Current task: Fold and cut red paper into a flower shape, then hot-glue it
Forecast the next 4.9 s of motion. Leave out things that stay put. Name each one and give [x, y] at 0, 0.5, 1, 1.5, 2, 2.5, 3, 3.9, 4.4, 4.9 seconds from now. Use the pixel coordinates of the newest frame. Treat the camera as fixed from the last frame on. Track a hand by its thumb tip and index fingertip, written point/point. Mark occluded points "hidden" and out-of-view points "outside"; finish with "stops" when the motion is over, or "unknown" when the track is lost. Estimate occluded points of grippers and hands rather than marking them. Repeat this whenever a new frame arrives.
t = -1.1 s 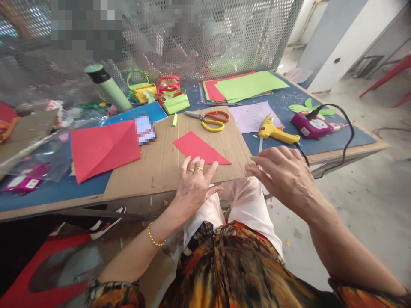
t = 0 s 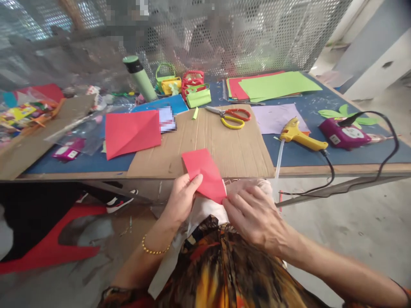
small folded red paper: [205, 174] [224, 139] [222, 177] [222, 150] [226, 144] [225, 145] [211, 129] [215, 127] [225, 146] [232, 147]
left hand: [208, 173]/[211, 180] [228, 162]/[220, 156] [210, 165]/[216, 165] [216, 161]/[212, 166] [221, 157]/[210, 160] [220, 158]/[211, 155] [213, 143]/[210, 135] [222, 139]/[217, 139] [219, 136]/[223, 134] [228, 150]/[227, 141]
right hand: [230, 207]/[228, 210] [232, 160]/[241, 167] [233, 164]/[234, 169] [233, 162]/[237, 169] [235, 159]/[235, 150] [236, 160]/[235, 132] [239, 146]/[243, 119] [229, 152]/[231, 150] [231, 161]/[226, 166] [237, 147]/[243, 148]

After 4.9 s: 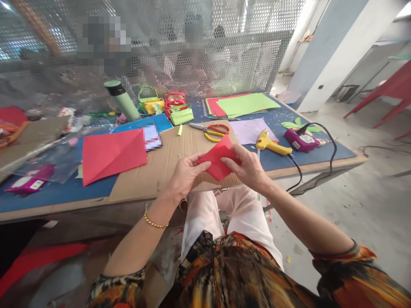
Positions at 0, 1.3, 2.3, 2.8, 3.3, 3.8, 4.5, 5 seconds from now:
small folded red paper: [218, 159] [214, 170] [218, 166] [216, 165] [212, 168] [211, 165] stops
left hand: [215, 162]/[212, 154] [205, 164]/[204, 167] [217, 172]/[211, 173] [207, 160]/[205, 155] [201, 171]/[203, 174] [203, 174]/[202, 181] [201, 168]/[201, 174] [202, 165]/[202, 170]
right hand: [222, 158]/[228, 159] [222, 161]/[236, 174] [225, 152]/[230, 162] [223, 150]/[226, 160] [221, 177]/[218, 179] [222, 168]/[219, 172] [227, 166]/[228, 172] [226, 164]/[229, 169]

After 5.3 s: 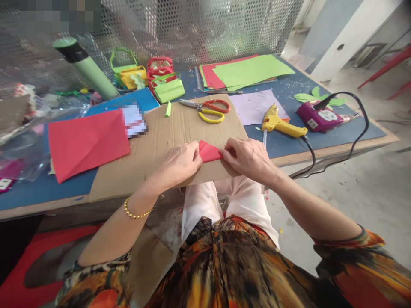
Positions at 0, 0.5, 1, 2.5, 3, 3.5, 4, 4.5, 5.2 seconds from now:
left hand: [194, 154]/[196, 160] [195, 154]/[196, 159] [195, 154]/[197, 159] [197, 155]/[206, 151] [192, 152]/[207, 148] [221, 181]/[217, 154] [203, 186]/[200, 161] [202, 186]/[198, 162] [197, 154]/[196, 146]
right hand: [224, 150]/[228, 155] [224, 149]/[228, 156] [225, 150]/[228, 155] [238, 150]/[232, 152] [219, 181]/[214, 155] [216, 187]/[212, 154] [218, 182]/[213, 156] [219, 180]/[212, 157] [224, 173]/[220, 139]

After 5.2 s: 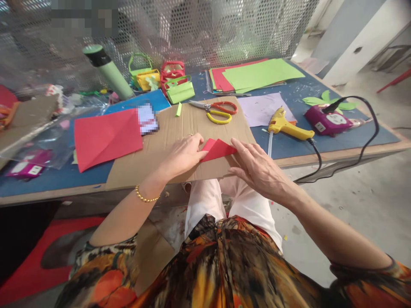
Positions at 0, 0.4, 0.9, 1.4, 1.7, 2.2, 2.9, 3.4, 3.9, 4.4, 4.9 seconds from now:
small folded red paper: [216, 150] [218, 161] [210, 141] [215, 165] [213, 165] [213, 163] [211, 159] stops
left hand: [204, 152]/[203, 145] [211, 155]/[207, 150] [198, 135]/[195, 136] [206, 182]/[213, 179] [202, 179]/[209, 166] [202, 178]/[207, 171] [198, 162]/[201, 161] [195, 162]/[201, 158] [196, 163]/[200, 164] [200, 166]/[201, 164] [199, 165]/[199, 165]
right hand: [228, 171]/[226, 138] [237, 162]/[227, 166] [246, 154]/[235, 156] [228, 177]/[222, 169] [220, 178]/[218, 168] [223, 173]/[219, 172] [216, 158]/[222, 165] [218, 155]/[222, 159] stops

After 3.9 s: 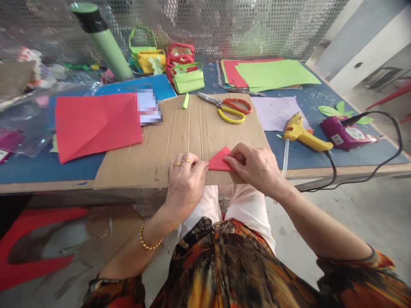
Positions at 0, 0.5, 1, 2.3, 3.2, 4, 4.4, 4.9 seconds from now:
small folded red paper: [220, 161] [220, 160] [220, 160] [227, 157] [228, 156] [223, 158] [223, 158] [222, 166]
left hand: [205, 165]/[208, 166] [210, 169]/[210, 167] [208, 168]/[208, 167] [228, 174]/[217, 153] [224, 175]/[213, 154] [216, 193]/[210, 170] [218, 190]/[207, 164] [212, 208]/[210, 195]
right hand: [227, 158]/[232, 161] [227, 159]/[232, 158] [226, 158]/[232, 159] [222, 202]/[225, 168] [213, 200]/[216, 160] [216, 197]/[212, 165] [216, 195]/[212, 165] [227, 189]/[217, 176]

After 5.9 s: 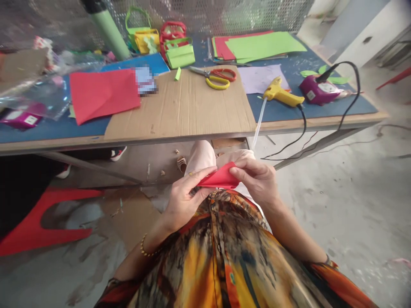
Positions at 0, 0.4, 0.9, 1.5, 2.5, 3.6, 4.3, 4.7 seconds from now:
small folded red paper: [220, 177] [234, 193] [234, 186] [229, 186] [228, 188] [221, 182] [210, 178] [181, 155]
left hand: [214, 185]/[217, 167] [221, 201]/[225, 182] [222, 195]/[225, 195] [222, 187]/[210, 189] [215, 182]/[213, 180] [218, 180]/[212, 187] [214, 182]/[211, 184] [177, 159]/[181, 161]
right hand: [227, 167]/[229, 175] [246, 179]/[243, 184] [244, 178]/[238, 183] [241, 180]/[233, 182] [228, 185]/[233, 194] [225, 182]/[230, 188] [209, 182]/[218, 186] [222, 76]/[223, 83]

